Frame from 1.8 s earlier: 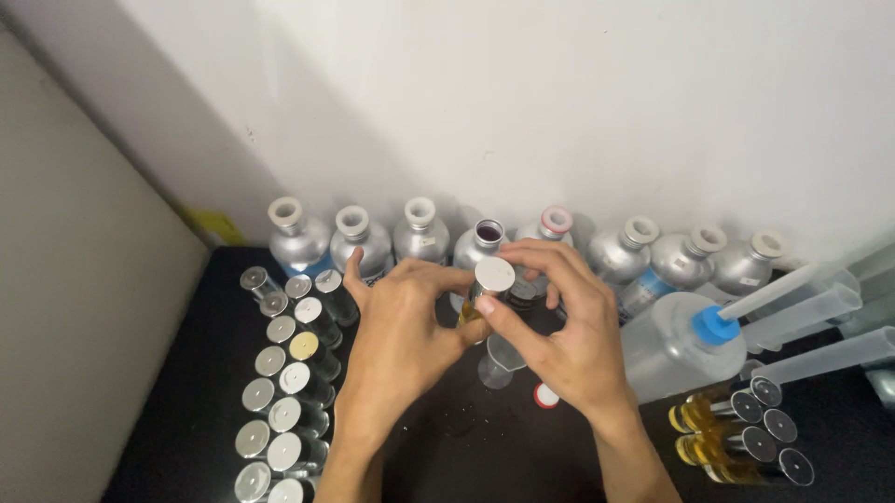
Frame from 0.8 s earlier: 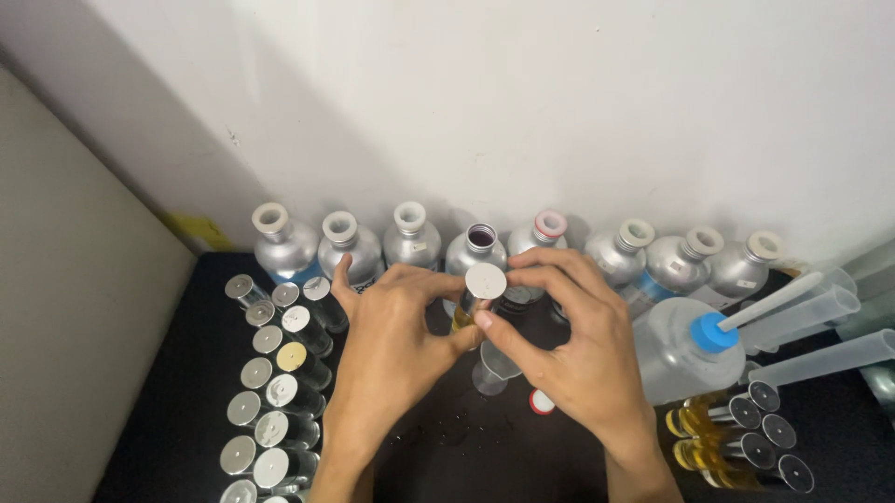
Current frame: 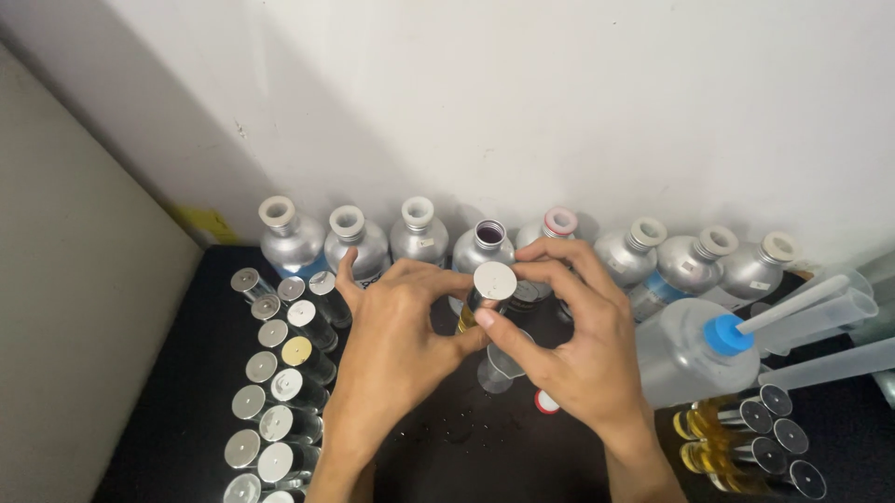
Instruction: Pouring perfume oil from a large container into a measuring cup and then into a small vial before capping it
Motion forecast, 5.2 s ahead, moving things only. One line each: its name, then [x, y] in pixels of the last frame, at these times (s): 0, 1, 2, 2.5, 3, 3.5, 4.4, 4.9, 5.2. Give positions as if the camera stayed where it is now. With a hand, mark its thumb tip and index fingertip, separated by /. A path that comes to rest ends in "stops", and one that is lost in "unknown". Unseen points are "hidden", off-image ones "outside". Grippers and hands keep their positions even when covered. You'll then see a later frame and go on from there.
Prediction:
left hand: [496, 327]/[485, 291] [493, 334]/[488, 300] [488, 336]/[474, 295] [491, 329]/[478, 299] [483, 338]/[479, 295] [483, 335]/[478, 299] [485, 340]/[483, 294] [494, 339]/[483, 303] [489, 344]/[485, 303]
right hand: [489, 317]/[493, 283] [481, 316]/[502, 288] [483, 320]/[492, 284] [476, 315]/[503, 286] [479, 321]/[491, 286] [469, 323]/[497, 292] [484, 322]/[499, 287] [488, 332]/[493, 281] [484, 333]/[494, 290]

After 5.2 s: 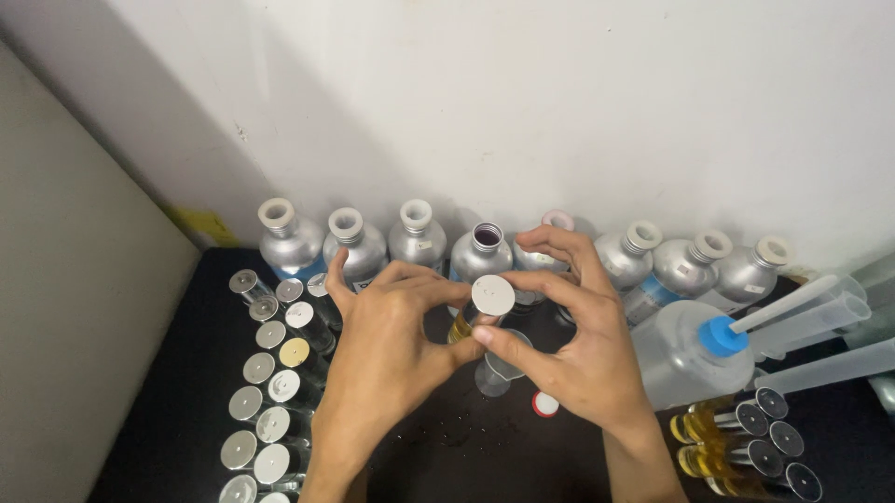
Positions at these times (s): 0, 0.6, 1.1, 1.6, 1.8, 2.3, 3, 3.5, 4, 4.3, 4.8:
left hand: [486, 342]/[483, 300] [487, 343]/[481, 307] [480, 343]/[481, 302] [489, 347]/[480, 313] [488, 347]/[489, 313] [484, 346]/[483, 307] [484, 348]/[477, 321] [481, 343]/[471, 320] [485, 344]/[478, 307] [489, 345]/[481, 307] [500, 344]/[484, 315]

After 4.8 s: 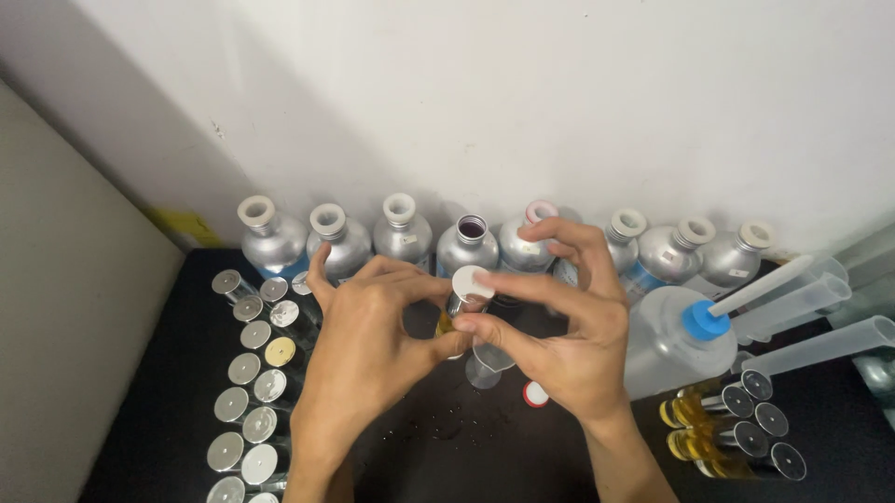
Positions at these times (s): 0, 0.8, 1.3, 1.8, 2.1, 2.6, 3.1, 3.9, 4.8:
left hand: [483, 336]/[467, 308] [488, 332]/[463, 308] [483, 331]/[458, 306] [467, 328]/[456, 298] [466, 325]/[456, 297] [465, 335]/[457, 300] [477, 342]/[466, 311] [468, 354]/[457, 323] [473, 344]/[457, 331]
right hand: [464, 320]/[485, 277] [464, 312]/[476, 275] [463, 311]/[487, 272] [453, 315]/[483, 234] [449, 312]/[485, 236] [452, 316]/[465, 279] [466, 324]/[463, 274] [447, 334]/[466, 290] [461, 338]/[462, 275]

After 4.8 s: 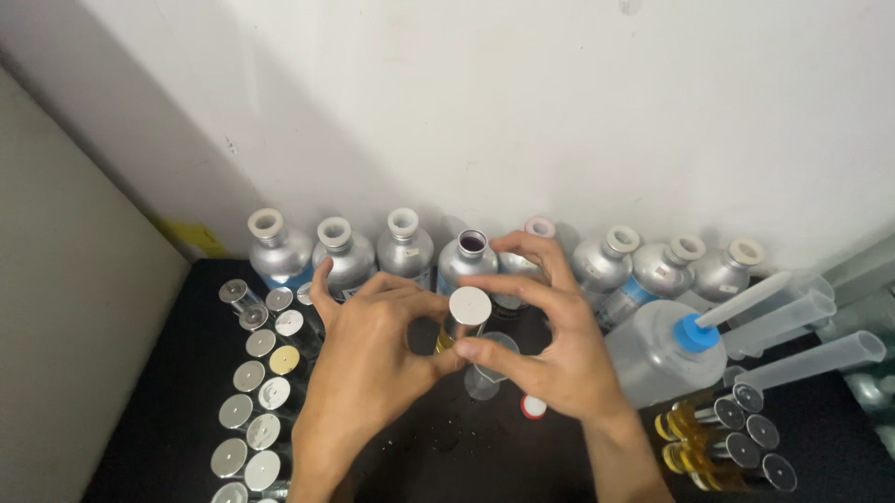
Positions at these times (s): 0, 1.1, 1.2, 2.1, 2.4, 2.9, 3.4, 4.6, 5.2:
glass perfume vial with silver cap: [461, 326] [474, 328] [474, 329] [463, 314] [462, 313] [481, 331] [512, 359] [668, 467] [673, 470]
left hand: [473, 351]/[458, 339] [479, 359]/[474, 330] [481, 360]/[470, 336] [475, 341]/[462, 312] [471, 336]/[463, 314] [491, 359]/[485, 328] [526, 401]/[513, 365] [667, 502]/[665, 460] outside/[665, 438]
right hand: [462, 344]/[464, 284] [467, 347]/[471, 288] [471, 348]/[479, 278] [465, 320]/[479, 292] [465, 317]/[487, 291] [478, 341]/[489, 304] [509, 374]/[519, 336] [669, 488]/[689, 440] [672, 481]/[695, 452]

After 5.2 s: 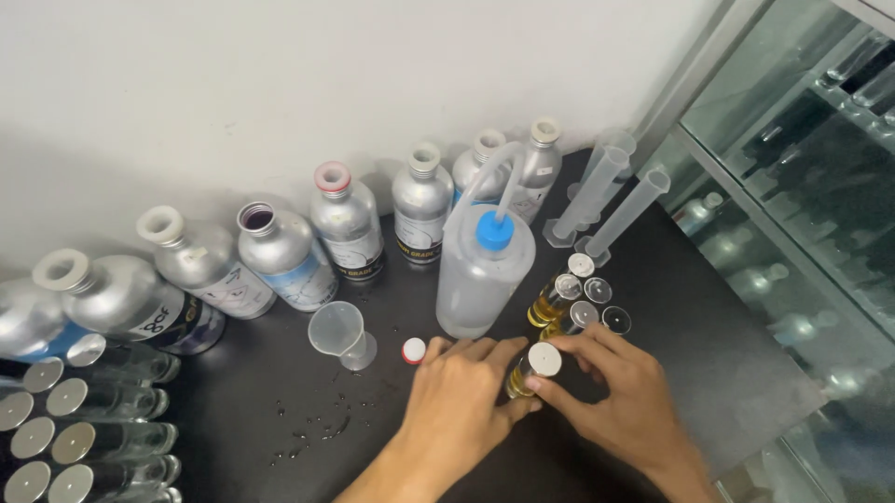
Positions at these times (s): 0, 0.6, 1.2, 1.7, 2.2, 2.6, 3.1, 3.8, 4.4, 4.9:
glass perfume vial with silver cap: [533, 372] [543, 344] [546, 340] [544, 336] [538, 341] stops
clear plastic measuring cup: [344, 337] [344, 337] [344, 337] [344, 337] [344, 337] [344, 337] [344, 337] [324, 359] [264, 382] [230, 338]
open aluminium bottle with blue label: [288, 258] [288, 258] [288, 258] [288, 258] [288, 258] [288, 258] [288, 258] [288, 258] [288, 258] [275, 275]
left hand: [534, 405]/[522, 345] [486, 410]/[481, 358] [461, 389]/[457, 353] [454, 386]/[450, 350] [415, 371]/[404, 335] [315, 350]/[313, 321] [319, 379]/[283, 309] [335, 376]/[304, 332] [282, 380]/[230, 354] [247, 337]/[187, 313]
right hand: [531, 383]/[544, 348] [539, 352]/[557, 330] [550, 345]/[568, 323] [554, 344]/[562, 316] [472, 413]/[475, 391] [389, 420]/[384, 378] [351, 395]/[326, 303] [359, 391]/[324, 308] [253, 313]/[277, 231] [258, 318]/[269, 241]

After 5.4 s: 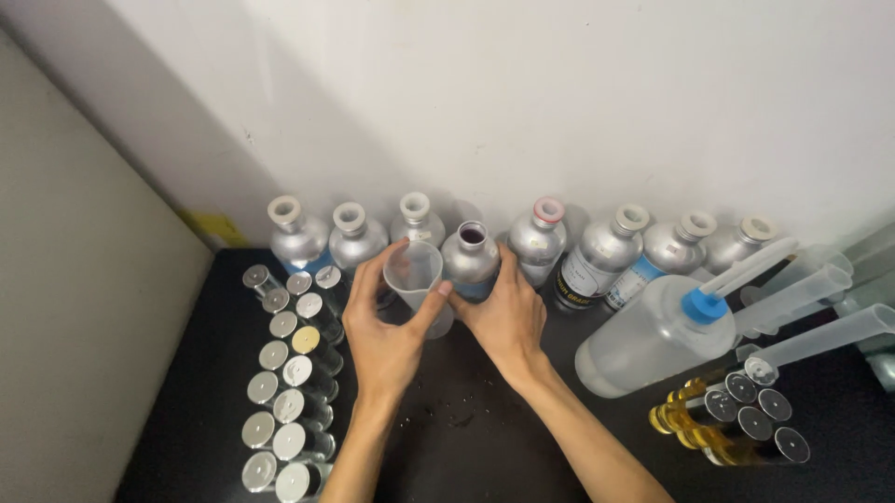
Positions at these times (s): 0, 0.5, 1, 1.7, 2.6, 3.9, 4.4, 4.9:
clear plastic measuring cup: [420, 282] [421, 261] [450, 281] [427, 277] [429, 290] stops
open aluminium bottle with blue label: [470, 264] [512, 264] [544, 238] [543, 237] [553, 239] stops
left hand: [452, 287]/[403, 241] [455, 264]/[388, 201] [481, 291]/[445, 241] [463, 291]/[409, 239] [466, 299]/[423, 254] [465, 309]/[424, 256] stops
right hand: [444, 294]/[496, 244] [480, 294]/[545, 225] [494, 257]/[569, 192] [497, 253]/[541, 197] [507, 241]/[530, 201] [529, 250]/[518, 208] stops

